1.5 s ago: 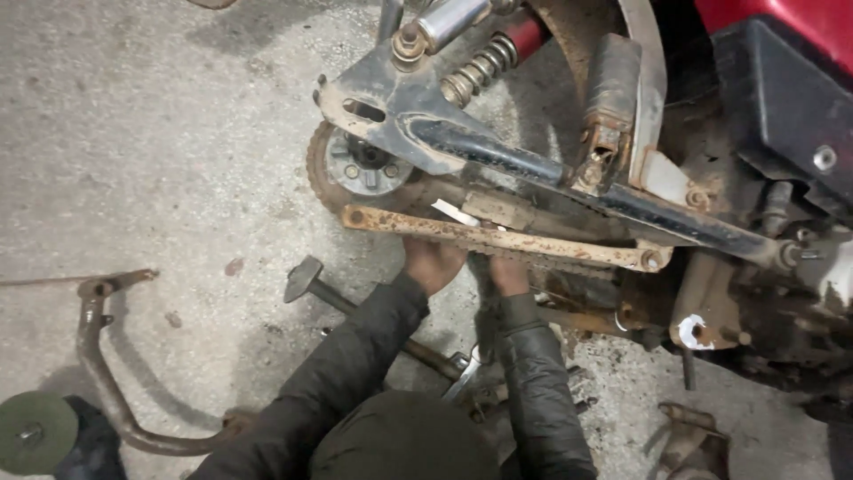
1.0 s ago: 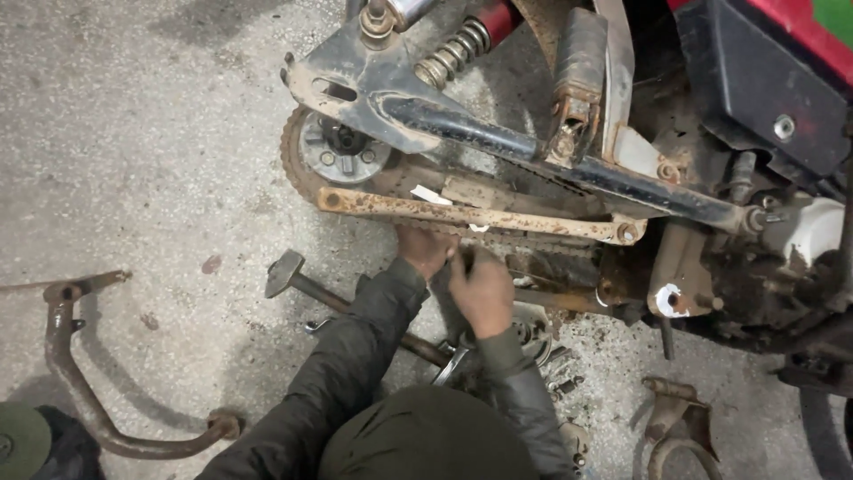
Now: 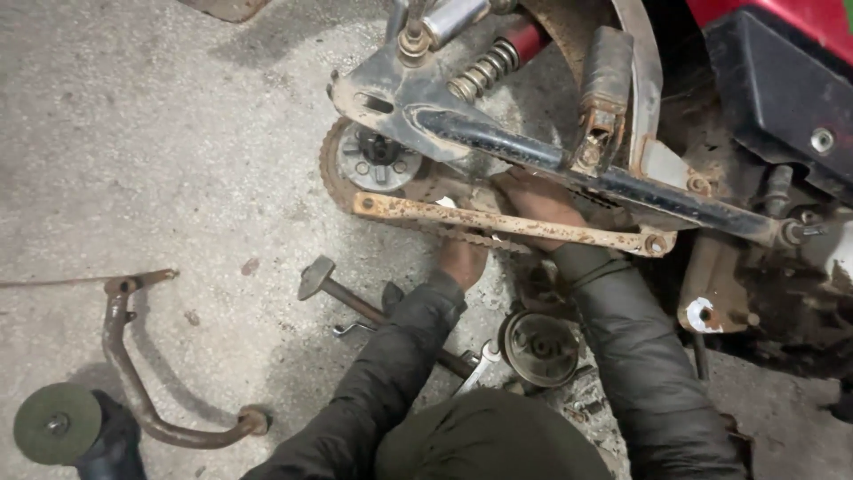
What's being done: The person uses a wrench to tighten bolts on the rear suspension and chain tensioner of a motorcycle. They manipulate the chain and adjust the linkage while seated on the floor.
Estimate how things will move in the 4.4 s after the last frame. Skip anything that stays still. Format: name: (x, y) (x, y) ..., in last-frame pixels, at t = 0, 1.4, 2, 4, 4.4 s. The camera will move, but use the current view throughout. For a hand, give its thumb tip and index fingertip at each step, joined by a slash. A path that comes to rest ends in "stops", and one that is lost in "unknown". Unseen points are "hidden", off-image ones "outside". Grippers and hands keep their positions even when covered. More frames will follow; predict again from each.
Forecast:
silver ring wrench: (456, 213) (474, 232) (474, 232) (462, 228) (440, 260)
metal locking pliers: (401, 19) (401, 19) (401, 19) (416, 2) (416, 11)
left hand: (480, 229)/(484, 234) (490, 229)/(482, 219) (485, 247)/(482, 245) outside outside
right hand: (501, 231)/(499, 186) (514, 239)/(496, 180) (522, 233)/(499, 185) (470, 248)/(484, 265) (444, 274)/(445, 273)

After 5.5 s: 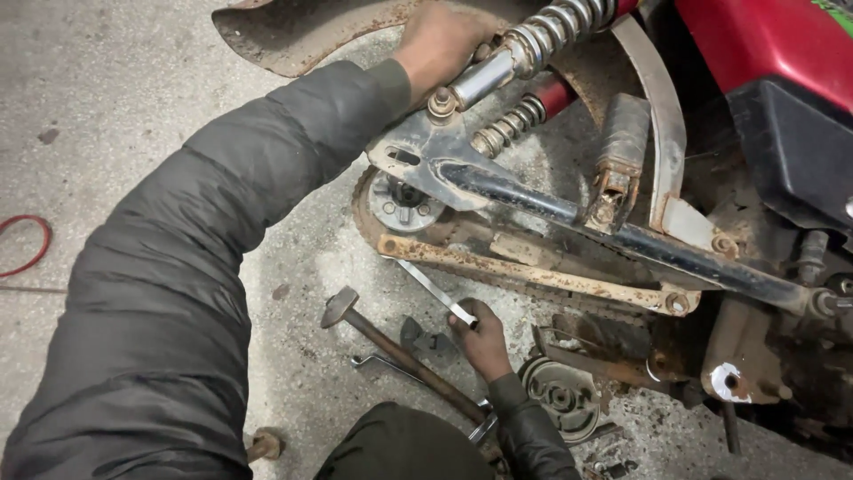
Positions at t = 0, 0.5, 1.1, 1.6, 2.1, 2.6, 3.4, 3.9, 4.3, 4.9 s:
metal locking pliers: (469, 59) (447, 67) (447, 40) (442, 60) (437, 82) stops
left hand: (489, 31)/(494, 46) (497, 37)/(500, 57) (496, 46)/(479, 43) outside/(395, 43) outside/(481, 24) outside/(474, 20) outside/(461, 30) outside/(485, 2) outside/(480, 2) outside
right hand: (450, 314)/(455, 310) (451, 322)/(459, 313) (437, 221)/(425, 223) (380, 22)/(478, 29) (440, 18)/(474, 31) (434, 18)/(477, 37) (438, 11)/(472, 33) (435, 6)/(471, 32) (422, 0)/(462, 46) (419, 1)/(455, 42)

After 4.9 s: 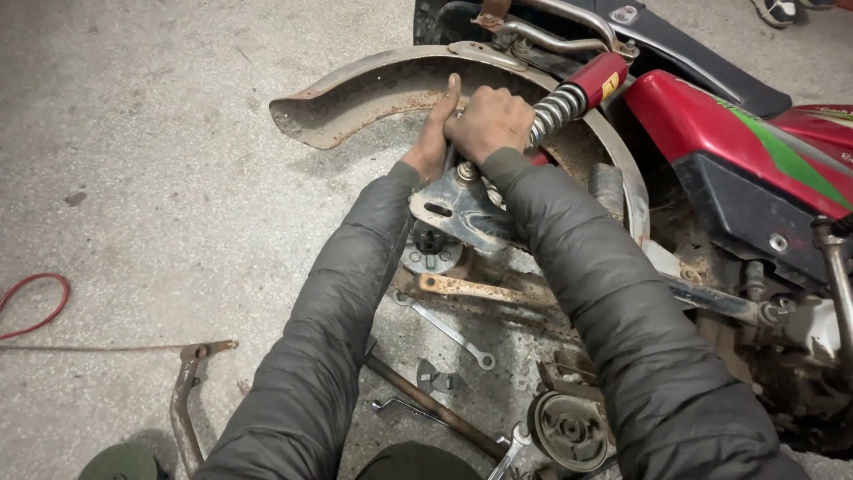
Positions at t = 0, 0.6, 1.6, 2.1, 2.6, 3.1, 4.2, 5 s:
left hand: (453, 77)/(471, 87) (454, 77)/(494, 100) (453, 76)/(482, 95) (453, 83)/(496, 113) (450, 85)/(499, 127) (458, 101)/(464, 134) (463, 110)/(461, 134) (486, 145)/(480, 146)
right hand: (449, 102)/(474, 129) (450, 100)/(470, 127) (447, 108)/(472, 122) (445, 118)/(471, 130) (446, 112)/(468, 129) (457, 124)/(470, 117) (470, 131)/(487, 124) (482, 125)/(473, 116)

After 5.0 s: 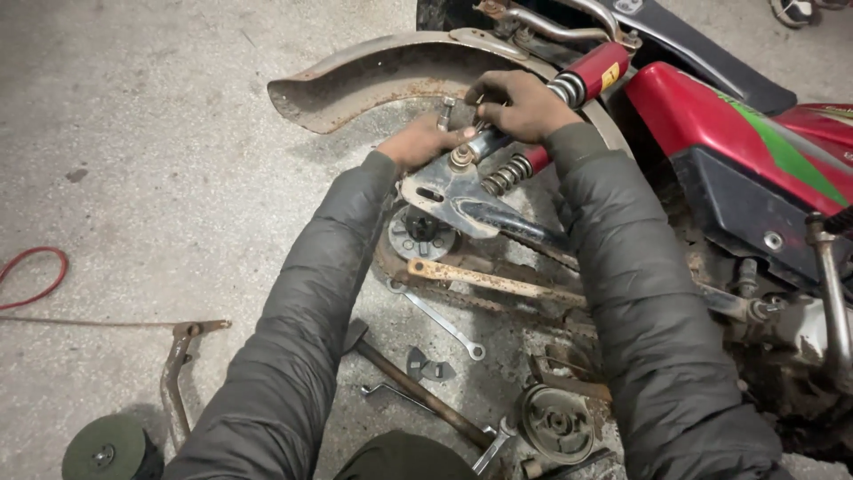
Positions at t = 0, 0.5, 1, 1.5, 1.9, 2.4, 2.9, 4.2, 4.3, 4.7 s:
metal locking pliers: (445, 123) (444, 123) (445, 122) (448, 123) (443, 123) (444, 138) (449, 137) (391, 169) (380, 180) (370, 205)
left hand: (479, 132)/(474, 134) (479, 138)/(476, 136) (478, 134)/(465, 132) (475, 130)/(465, 134) (472, 140)/(467, 119) (500, 108)/(504, 105) (496, 96)/(491, 109) (340, 77)/(348, 95) (327, 96)/(334, 114) (300, 157)/(325, 186)
right hand: (476, 111)/(467, 103) (469, 120)/(467, 112) (481, 124)/(473, 112) (478, 111)/(481, 100) (472, 114)/(480, 105) (524, 61)/(530, 41) (497, 105)/(493, 89) (465, 119)/(472, 120) (471, 119)/(473, 123) (466, 126)/(463, 123)

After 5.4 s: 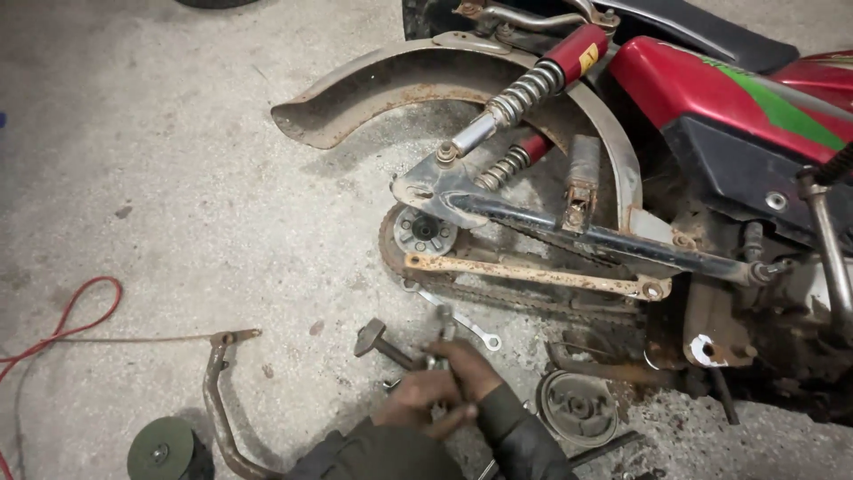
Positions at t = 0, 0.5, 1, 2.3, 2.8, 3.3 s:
silver ring wrench: (456, 315) (456, 315) (434, 298) hidden hidden (434, 302)
metal locking pliers: (439, 349) (471, 365) (516, 345) stops
left hand: (474, 407)/(461, 409) (432, 263)/(419, 210) (451, 243)/(411, 213) (443, 247)/(417, 221) (435, 248)/(417, 220) (455, 249)/(423, 209)
right hand: (422, 340)/(421, 352) (473, 367)/(475, 357) (431, 316)/(426, 316) (397, 282)/(403, 263) (420, 287)/(407, 272) (482, 289)/(477, 283)

